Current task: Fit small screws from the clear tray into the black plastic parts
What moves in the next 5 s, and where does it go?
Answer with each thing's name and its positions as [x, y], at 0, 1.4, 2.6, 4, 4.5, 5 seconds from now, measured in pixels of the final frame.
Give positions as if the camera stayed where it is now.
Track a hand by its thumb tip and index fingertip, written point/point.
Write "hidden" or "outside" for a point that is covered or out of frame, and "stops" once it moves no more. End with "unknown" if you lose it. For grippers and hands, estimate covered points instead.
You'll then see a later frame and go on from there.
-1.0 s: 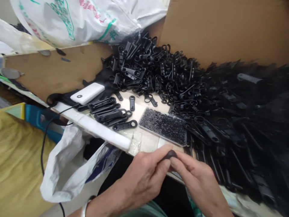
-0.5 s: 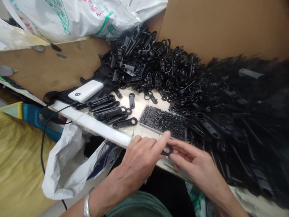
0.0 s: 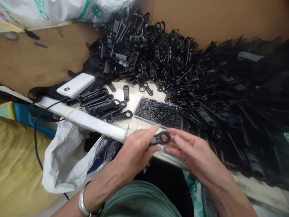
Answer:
black plastic part with ring end: [158, 139] [162, 144] [154, 137] stops
left hand: [158, 146]/[162, 129] [165, 147]/[169, 134] [152, 142]/[157, 132] [153, 113]/[152, 118] [155, 107]/[157, 106] [167, 112]/[163, 108]
right hand: [175, 134]/[166, 130] [166, 138]/[162, 133] [187, 132]/[183, 130] [184, 122]/[179, 124] [177, 116]/[175, 114] [176, 115]/[173, 112]

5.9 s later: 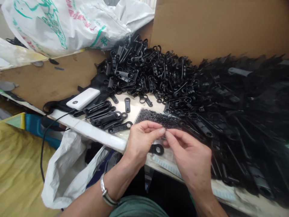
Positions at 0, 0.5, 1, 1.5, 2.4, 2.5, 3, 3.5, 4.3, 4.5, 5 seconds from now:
black plastic part with ring end: [154, 149] [154, 149] [153, 151] [159, 152] [163, 151] [163, 152] [163, 150] [157, 151] [155, 152] stops
small screw: [165, 130] [166, 132] [166, 150] [170, 153] [164, 156] [164, 156] [162, 155] [169, 154] hidden hidden hidden
left hand: [167, 130]/[162, 128] [168, 134]/[168, 131] [146, 152]/[152, 149] [156, 151]/[160, 148] [156, 149]/[159, 157] [155, 149]/[160, 155] [154, 149]/[160, 156] [152, 156]/[158, 151] stops
right hand: [168, 133]/[166, 132] [168, 133]/[167, 133] [170, 151]/[169, 155] [174, 154]/[172, 157] [168, 158]/[166, 161] [168, 158]/[167, 161] [168, 156]/[167, 163] [173, 155]/[170, 158] [165, 159]/[163, 167] [163, 156]/[161, 161] [161, 152]/[166, 163]

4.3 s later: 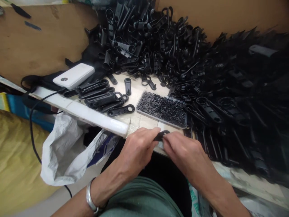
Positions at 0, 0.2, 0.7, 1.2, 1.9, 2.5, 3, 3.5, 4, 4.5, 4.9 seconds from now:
black plastic part with ring end: [160, 136] [160, 136] [159, 136] [160, 136] [159, 135] [169, 139] [170, 137] [160, 129] [253, 107] hidden hidden
left hand: [154, 141]/[160, 134] [154, 140]/[160, 135] [155, 140]/[161, 136] [153, 139]/[161, 139] [152, 142]/[159, 145] [160, 147]/[176, 142] [162, 147]/[176, 140] [154, 141]/[168, 133] [128, 115]/[131, 108] [118, 112]/[116, 114] [119, 107]/[121, 111]
right hand: [169, 143]/[167, 150] [168, 140]/[164, 145] [165, 136]/[170, 146] [170, 140]/[169, 147] [170, 137]/[169, 143] [184, 142]/[178, 130] [182, 137]/[176, 128] [172, 126]/[168, 119] [264, 90]/[248, 81] unknown

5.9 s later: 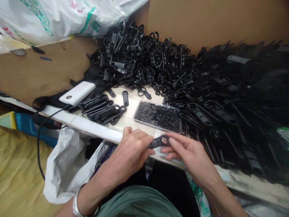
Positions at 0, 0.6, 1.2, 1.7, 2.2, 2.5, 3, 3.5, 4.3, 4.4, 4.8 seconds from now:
black plastic part with ring end: [157, 142] [150, 138] stops
small screw: hidden hidden hidden hidden hidden [159, 108] [155, 106] [152, 106] [157, 112] [157, 115] [157, 120]
left hand: [152, 149]/[151, 147] [141, 123]/[139, 127] [141, 106]/[142, 111] [149, 104]/[145, 108] [149, 108]/[151, 109] [156, 111]/[159, 109] [154, 111]/[157, 107] [153, 110]/[152, 105] [155, 110]/[149, 106] [157, 112]/[151, 107] [160, 119]/[154, 112]
right hand: [168, 138]/[164, 134] [161, 119]/[163, 121] [170, 117]/[170, 122] [172, 121]/[166, 121] [166, 121]/[161, 119] [158, 107]/[157, 112] [153, 108]/[155, 109] [152, 108]/[154, 107] [157, 114]/[158, 112] [157, 116]/[159, 114] [160, 120]/[158, 120]

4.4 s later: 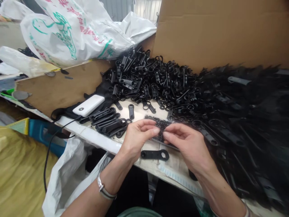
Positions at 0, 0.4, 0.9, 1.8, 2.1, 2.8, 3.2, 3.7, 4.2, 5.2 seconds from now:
black plastic part with ring end: [155, 155] [155, 155] [155, 155] [155, 155] [157, 155] [159, 158] [158, 158] [158, 157] [157, 157] [162, 159]
small screw: [163, 132] [163, 137] [162, 162] [166, 161] [175, 157] [165, 159] hidden hidden hidden hidden
left hand: [162, 130]/[156, 124] [166, 137]/[159, 129] [162, 164]/[160, 159] [163, 165]/[165, 161] [151, 158]/[157, 149] [151, 161]/[157, 158] [151, 161]/[156, 157] [149, 164]/[161, 162] [151, 164]/[162, 163] [149, 166]/[166, 161]
right hand: [163, 133]/[165, 131] [166, 137]/[164, 137] [164, 163]/[162, 164] [170, 163]/[167, 166] [178, 159]/[177, 161] [170, 161]/[169, 165] [165, 161]/[168, 172] [166, 159]/[169, 168] [171, 163]/[170, 169] [178, 164]/[173, 152]

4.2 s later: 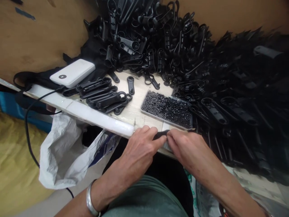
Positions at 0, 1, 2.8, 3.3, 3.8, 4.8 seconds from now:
black plastic part with ring end: [160, 135] [168, 137] hidden hidden hidden hidden
black plastic part with ring end: [131, 85] [131, 85] hidden [185, 130] [163, 133] [161, 131]
left hand: [154, 141]/[165, 141] [152, 144]/[171, 139] [136, 91]/[135, 89] [165, 123]/[166, 125] [148, 134]/[157, 133] [157, 107]/[155, 113]
right hand: [175, 140]/[173, 146] [188, 142]/[178, 130] unknown

